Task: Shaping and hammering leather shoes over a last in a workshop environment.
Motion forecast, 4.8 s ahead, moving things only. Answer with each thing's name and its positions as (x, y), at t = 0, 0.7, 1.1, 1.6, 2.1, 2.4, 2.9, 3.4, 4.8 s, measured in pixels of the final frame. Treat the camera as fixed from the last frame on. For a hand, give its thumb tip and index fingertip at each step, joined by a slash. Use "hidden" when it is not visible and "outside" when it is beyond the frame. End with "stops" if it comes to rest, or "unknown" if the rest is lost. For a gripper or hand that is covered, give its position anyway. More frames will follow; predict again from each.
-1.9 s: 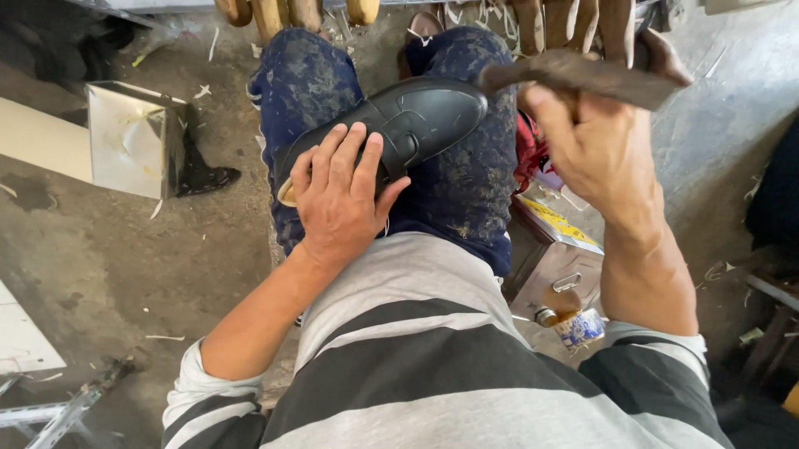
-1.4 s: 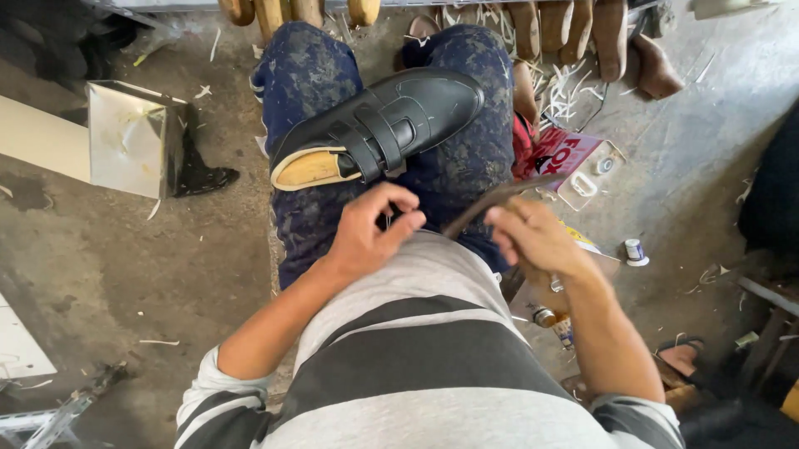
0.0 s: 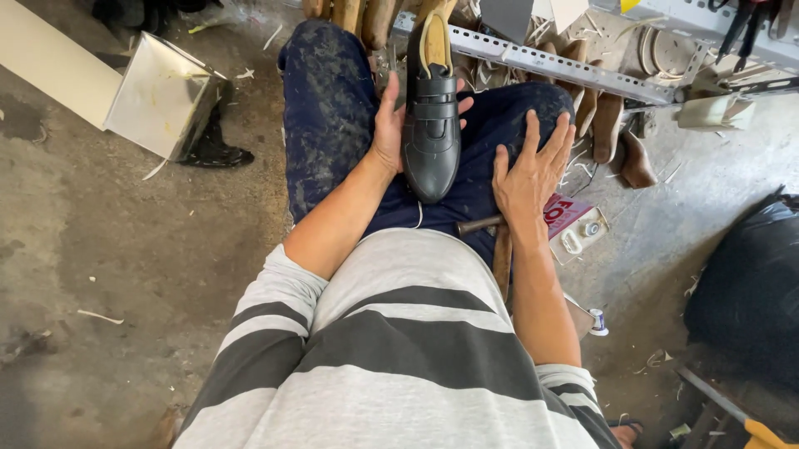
black leather shoe with two straps on a last: (432, 110) (438, 119) (434, 107) (430, 104) (426, 103) (425, 103) (433, 102) (456, 117) (439, 165)
left hand: (392, 77)/(454, 76) (419, 89)/(469, 86) (412, 80)/(458, 83) (406, 76)/(453, 85) (398, 76)/(446, 82) (397, 74)/(447, 82) (405, 72)/(454, 87) (468, 157)/(425, 86) (468, 186)/(514, 110)
right hand: (504, 147)/(533, 113) (505, 145)/(534, 112) (505, 143)/(534, 111) (505, 138)/(534, 109) (505, 138)/(534, 109) (505, 138)/(534, 108) (506, 136)/(535, 106) (501, 138)/(536, 104) (494, 241)/(516, 243)

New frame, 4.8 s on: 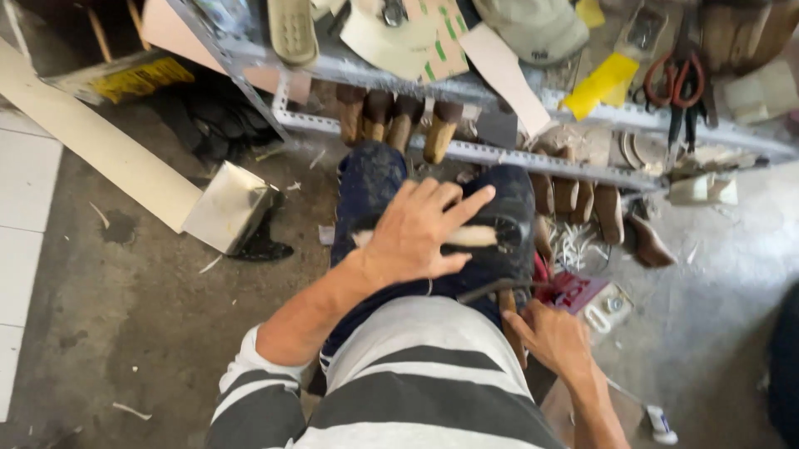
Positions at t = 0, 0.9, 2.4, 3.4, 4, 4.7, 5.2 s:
black leather shoe with two straps on a last: (439, 236) (441, 219) (464, 217) (461, 218) (443, 211) (451, 223) (449, 219)
cobbler's hammer with wooden handle: (507, 299) (562, 206) (576, 245) (541, 168) (582, 235) (564, 236) (578, 209)
left hand: (467, 254)/(488, 192) (472, 230)/(475, 180) (480, 199)/(460, 159) (485, 197)/(484, 173) (505, 230)/(508, 202) (522, 234)/(494, 225) (524, 232)/(495, 223)
right hand: (503, 312)/(526, 315) (538, 210)/(542, 212) (561, 248)/(565, 245) (526, 179)/(526, 187) (570, 239)/(564, 250) (546, 237)/(552, 229) (556, 215)/(553, 209)

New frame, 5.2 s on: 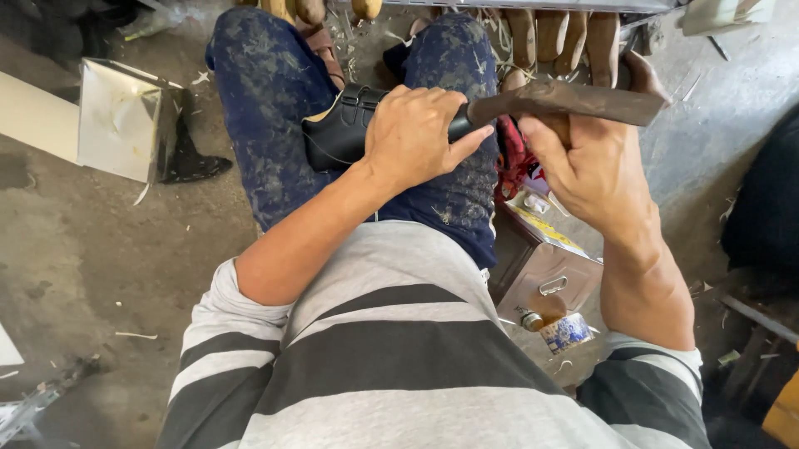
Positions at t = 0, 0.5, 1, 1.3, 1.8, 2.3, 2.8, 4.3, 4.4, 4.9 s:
black leather shoe with two straps on a last: (385, 127) (392, 123) (399, 124) (402, 121) (398, 121) (410, 120) (414, 172) (362, 144) (364, 145) (352, 190)
cobbler's hammer with wooden handle: (562, 110) (581, 96) (588, 103) (577, 90) (579, 82) (580, 104) (589, 151) (509, 146) (510, 151) (566, 140)
left hand: (488, 133)/(449, 123) (491, 130)/(459, 111) (491, 128)/(463, 114) (493, 127)/(466, 111) (489, 129)/(464, 111) (495, 127)/(474, 107) (448, 201)/(446, 163) (392, 172)/(391, 131) (389, 171)/(389, 129) (463, 273)/(414, 198)
right hand: (529, 119)/(526, 104) (556, 105)/(570, 132) (562, 110)/(572, 153) (554, 105)/(565, 126) (554, 101)/(581, 134) (562, 112)/(550, 127) (559, 153)/(551, 203) (472, 152)/(476, 207) (477, 150)/(476, 207) (547, 142)/(529, 166)

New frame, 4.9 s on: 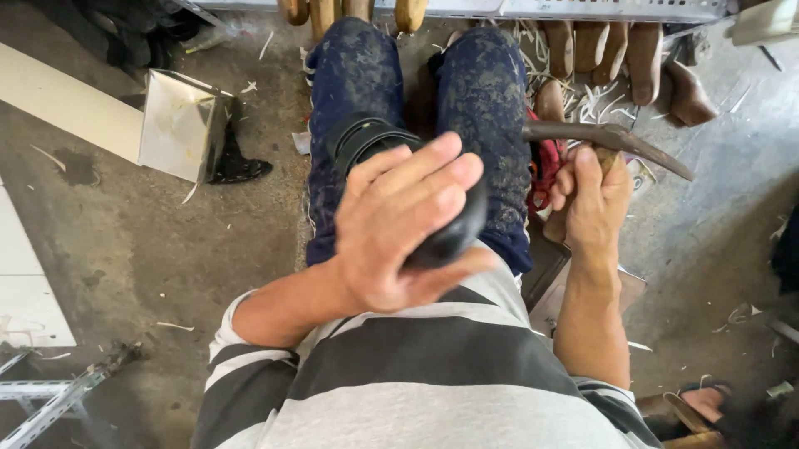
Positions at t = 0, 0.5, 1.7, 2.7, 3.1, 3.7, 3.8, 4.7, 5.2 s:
black leather shoe with two straps on a last: (406, 187) (450, 124) (431, 123) (436, 125) (435, 123) (435, 124) (432, 126) (418, 102) (419, 97)
cobbler's hammer with wooden handle: (605, 148) (610, 162) (565, 76) (526, 182) (549, 157) (564, 135) (582, 143) (519, 219) (524, 207)
left hand: (505, 269)/(466, 194) (472, 159)/(449, 111) (460, 153)/(442, 118) (457, 151)/(435, 104) (454, 149)/(431, 102) (459, 150)/(435, 106) (458, 149)/(435, 105) (383, 80)/(435, 69) (382, 70)/(434, 63)
right hand: (586, 151)/(566, 174) (591, 160)/(578, 178) (523, 96)/(552, 113) (508, 180)/(523, 158) (531, 156)/(540, 144) (541, 135)/(546, 114) (555, 137)/(561, 122) (501, 216)/(508, 238) (510, 207)/(509, 223)

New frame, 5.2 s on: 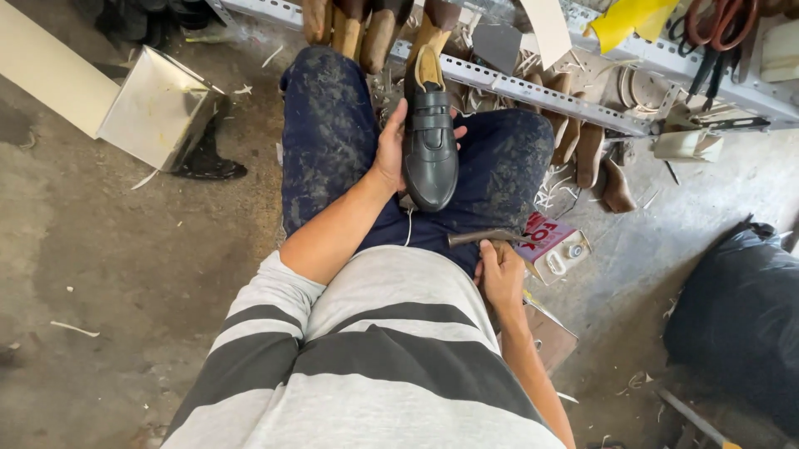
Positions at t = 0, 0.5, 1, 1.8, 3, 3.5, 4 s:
black leather shoe with two straps on a last: (429, 131) (429, 130) (428, 130) (439, 131) (457, 130) (458, 140) (455, 139)
left hand: (403, 100)/(448, 106) (405, 98)/(448, 108) (405, 97)/(448, 109) (409, 97)/(468, 108) (441, 118)/(446, 105) (451, 128)/(455, 112) (448, 118)/(454, 114)

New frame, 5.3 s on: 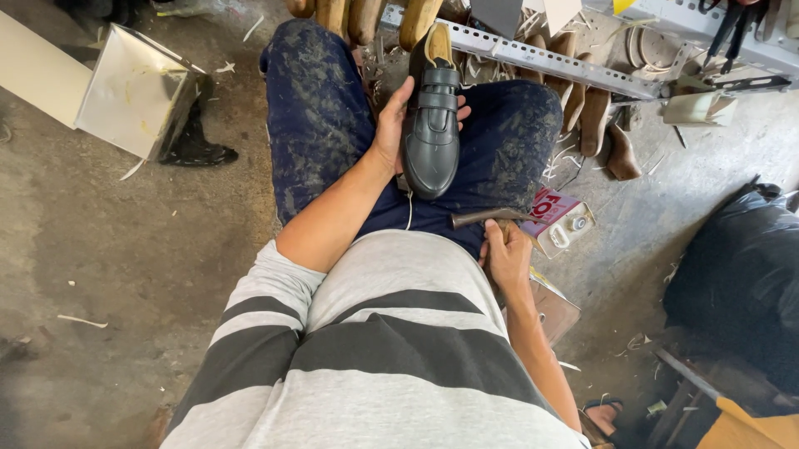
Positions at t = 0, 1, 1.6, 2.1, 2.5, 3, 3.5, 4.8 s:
black leather shoe with two straps on a last: (432, 115) (431, 103) (467, 225) outside hidden hidden hidden hidden
cobbler's hammer with wooden handle: (502, 227) (495, 244) (480, 248) (465, 253) (465, 253) (465, 253) (465, 253) (565, 244)
left hand: (412, 81)/(458, 91) (411, 80)/(435, 83) (422, 252)/(431, 163) (429, 243)/(443, 217) (409, 231)/(431, 204) (410, 238)/(437, 204) (414, 246)/(437, 205) (464, 164)/(467, 109)
right hand: (491, 221)/(490, 243) (491, 240)/(504, 254) (504, 211)/(448, 206) outside unknown

